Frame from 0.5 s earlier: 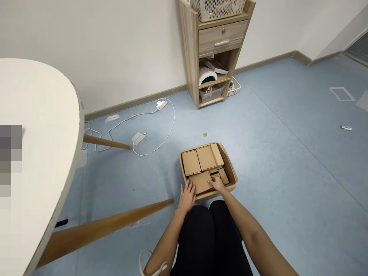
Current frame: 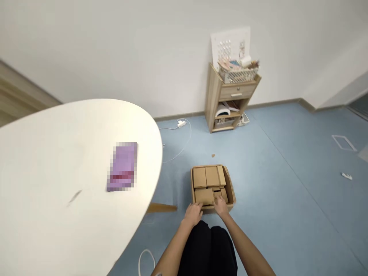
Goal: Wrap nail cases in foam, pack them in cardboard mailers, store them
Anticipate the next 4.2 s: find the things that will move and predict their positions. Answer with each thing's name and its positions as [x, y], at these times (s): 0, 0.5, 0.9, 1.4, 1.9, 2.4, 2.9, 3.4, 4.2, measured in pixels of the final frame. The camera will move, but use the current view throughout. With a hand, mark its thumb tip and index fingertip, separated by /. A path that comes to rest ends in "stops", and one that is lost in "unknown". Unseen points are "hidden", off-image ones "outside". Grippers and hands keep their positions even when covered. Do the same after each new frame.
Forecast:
left hand: [203, 212]/[205, 207] outside outside unknown
right hand: [214, 201]/[213, 198] [188, 244]/[183, 242] outside outside unknown

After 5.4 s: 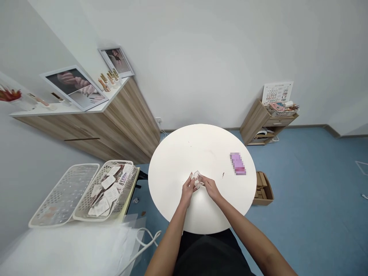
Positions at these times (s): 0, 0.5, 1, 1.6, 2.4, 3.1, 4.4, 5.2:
card of dark press-on nails: hidden hidden hidden hidden hidden [143, 181] [193, 180] [194, 178]
left hand: [195, 177]/[193, 172] [189, 180]/[188, 178] [182, 186]/[184, 179] [112, 216]/[112, 207] [108, 224]/[105, 216] [139, 191]/[143, 186] [193, 192]/[194, 182] [191, 199]/[194, 199]
right hand: [202, 177]/[196, 177] [206, 176]/[207, 179] [208, 177]/[208, 174] [145, 187]/[143, 185] [117, 202]/[109, 194] [141, 189]/[144, 175] [202, 187]/[200, 175] [202, 195]/[200, 197]

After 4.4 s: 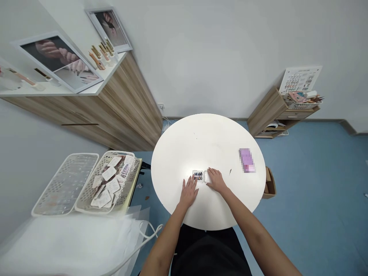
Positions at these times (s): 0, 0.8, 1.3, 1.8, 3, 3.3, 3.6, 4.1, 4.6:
clear plastic nail case: [202, 176] [199, 180] [199, 180] [197, 174] [199, 164] [202, 166] stops
card of dark press-on nails: [198, 176] [199, 174] [199, 176] [198, 174] [199, 164] [202, 166] stops
white foam sheet: [72, 244] [72, 244] [72, 244] [72, 244] [72, 244] [72, 244] [72, 244] [72, 244] [73, 258]
left hand: [197, 188]/[198, 178] [195, 195]/[198, 195] [197, 193]/[199, 195] [197, 186]/[197, 175] [198, 176]/[199, 166] [187, 185]/[190, 179] [156, 221]/[158, 214] [110, 268]/[103, 259] [105, 271]/[105, 259]
right hand: [207, 183]/[205, 170] [207, 192]/[205, 193] [206, 192]/[204, 193] [203, 172]/[199, 168] [203, 171]/[201, 163] [202, 172]/[198, 165] [184, 184]/[179, 179] [129, 240]/[122, 237] [117, 246]/[110, 249]

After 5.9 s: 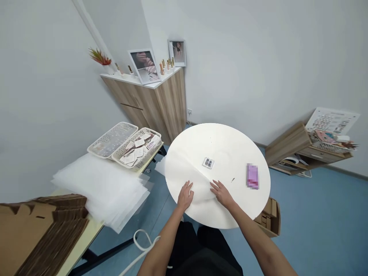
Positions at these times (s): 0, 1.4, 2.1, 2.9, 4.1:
clear plastic nail case: [208, 163] [208, 163] [210, 161] [204, 178] [204, 183]
card of dark press-on nails: [208, 163] [208, 163] [211, 161] [204, 178] hidden
white foam sheet: [190, 180] [188, 172] [196, 172] [196, 172] [204, 178]
left hand: [190, 191]/[192, 183] [187, 185]/[186, 171] [198, 193]/[197, 178] [194, 200]/[198, 191] [194, 180]/[197, 178]
right hand: [217, 193]/[209, 190] [203, 179]/[203, 175] [211, 166]/[214, 158] [201, 179]/[210, 175] [213, 184]/[213, 186]

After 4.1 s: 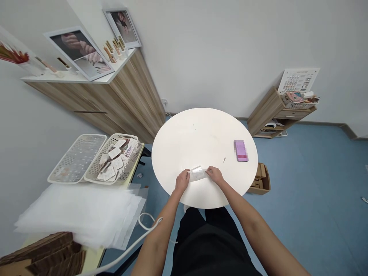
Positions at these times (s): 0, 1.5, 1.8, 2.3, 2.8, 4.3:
left hand: [188, 174]/[190, 171] [196, 180]/[200, 169] [195, 183]/[200, 171] [194, 181]/[197, 171] [195, 182]/[198, 177] [198, 176]/[204, 170]
right hand: [207, 171]/[207, 172] [204, 179]/[198, 173] [203, 179]/[197, 175] [202, 179]/[197, 174] [202, 178]/[199, 179] [205, 179]/[203, 173]

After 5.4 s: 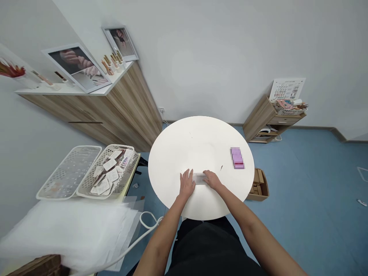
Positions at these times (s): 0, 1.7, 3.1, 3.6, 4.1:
white foam sheet: [200, 175] [196, 173] [201, 170] [200, 168] [200, 164]
left hand: [193, 181]/[195, 171] [189, 187]/[182, 181] [199, 185]/[204, 181] [201, 182]/[205, 174] [200, 169]/[201, 165]
right hand: [204, 179]/[203, 174] [200, 195]/[199, 182] [208, 182]/[201, 174] [206, 182]/[201, 173] [203, 168]/[201, 166]

